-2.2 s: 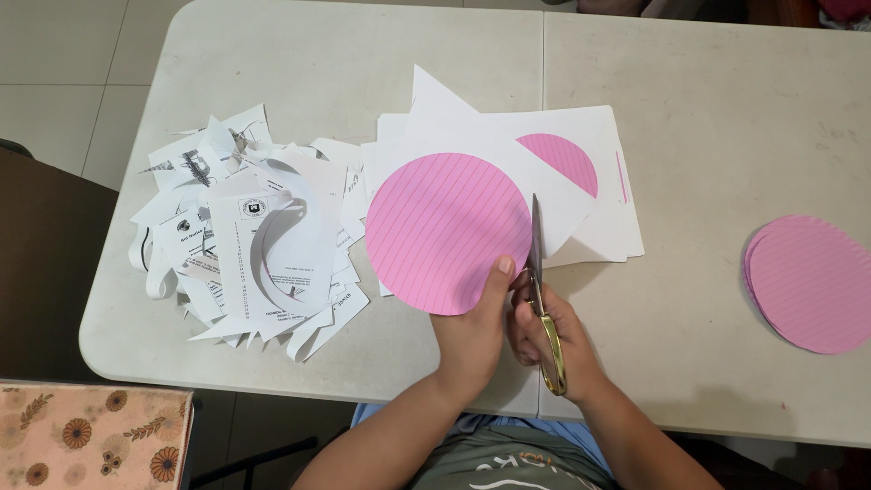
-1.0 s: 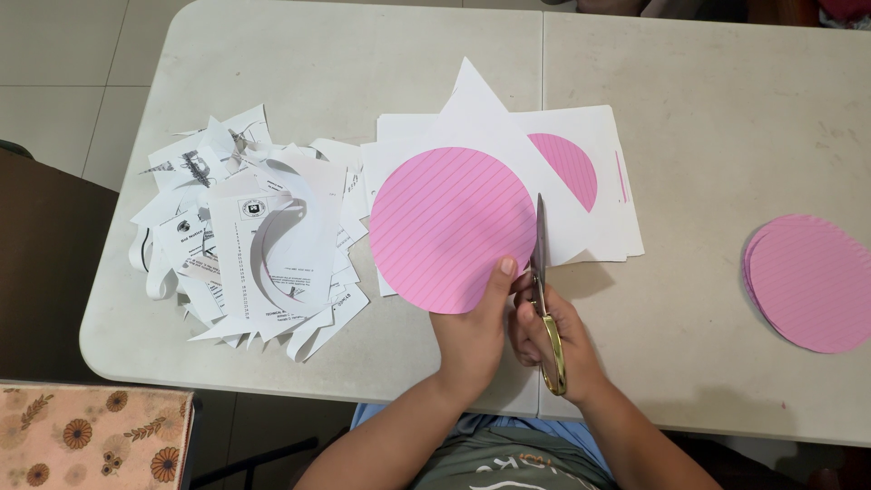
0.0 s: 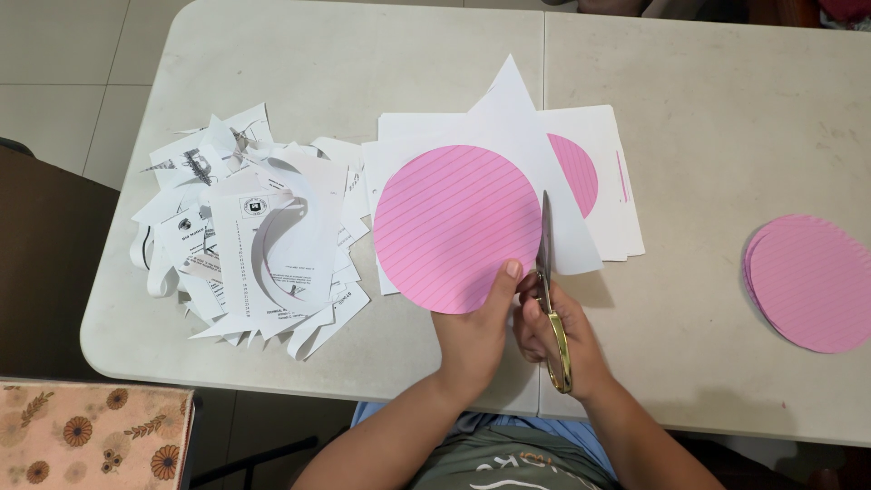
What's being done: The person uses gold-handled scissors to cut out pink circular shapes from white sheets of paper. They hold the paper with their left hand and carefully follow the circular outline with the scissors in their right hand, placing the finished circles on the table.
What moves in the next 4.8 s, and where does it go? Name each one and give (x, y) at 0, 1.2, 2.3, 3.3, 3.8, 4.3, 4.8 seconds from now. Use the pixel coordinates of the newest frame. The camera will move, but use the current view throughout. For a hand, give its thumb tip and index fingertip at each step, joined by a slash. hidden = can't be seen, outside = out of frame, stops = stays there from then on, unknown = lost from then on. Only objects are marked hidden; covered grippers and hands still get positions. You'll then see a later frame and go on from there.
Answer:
gold-handled scissors: (547, 294) (550, 292) (552, 290) (546, 302) (542, 335) (543, 360) (545, 340)
paper with pink lined circle: (457, 229) (462, 229) (465, 229) (454, 235) (441, 269) (437, 292) (446, 283)
left hand: (511, 266)/(507, 258) (513, 268)/(512, 259) (515, 270)/(513, 262) (511, 278)/(506, 265) (502, 314)/(495, 299) (497, 338)/(495, 318) (505, 331)/(503, 317)
right hand: (531, 301)/(515, 297) (536, 300)/(517, 299) (536, 298)/(519, 298) (529, 311)/(511, 308) (526, 345)/(502, 343) (523, 366)/(508, 374) (526, 349)/(509, 352)

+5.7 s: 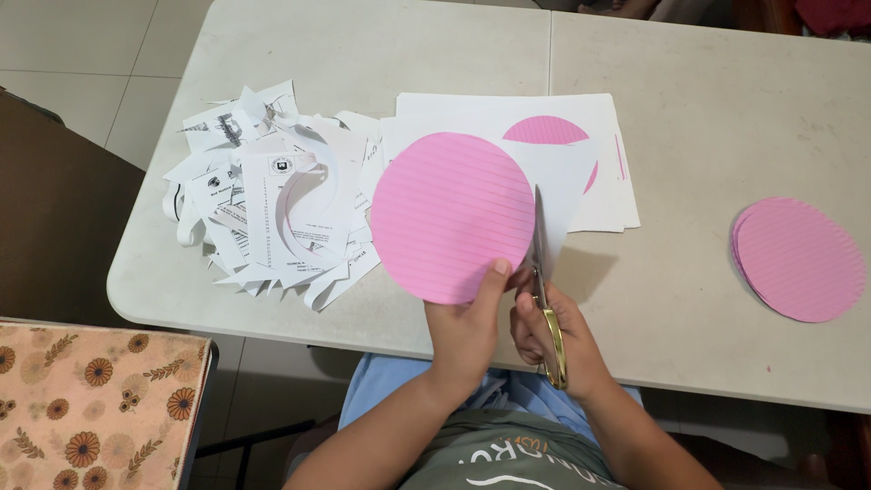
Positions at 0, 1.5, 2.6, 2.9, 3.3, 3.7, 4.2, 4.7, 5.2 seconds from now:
left hand: (501, 263)/(502, 249) (504, 247)/(505, 239) (505, 251)/(507, 244) (513, 256)/(512, 252) (509, 256)/(508, 244) (511, 244)/(511, 244) (516, 249)/(514, 247) (512, 245)/(511, 242) (519, 245)/(519, 257)

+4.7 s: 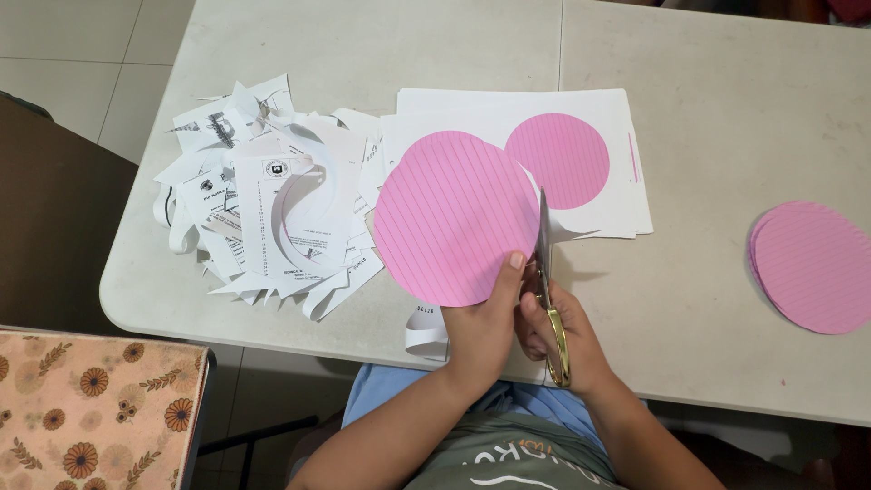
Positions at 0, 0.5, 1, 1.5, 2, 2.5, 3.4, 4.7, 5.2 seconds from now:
left hand: (516, 259)/(516, 254) (524, 259)/(524, 270) (521, 257)/(519, 261) (516, 258)/(515, 253) (520, 260)/(515, 260) (516, 256)/(511, 250) (521, 262)/(517, 259) (516, 258)/(511, 250) (513, 258)/(511, 251)

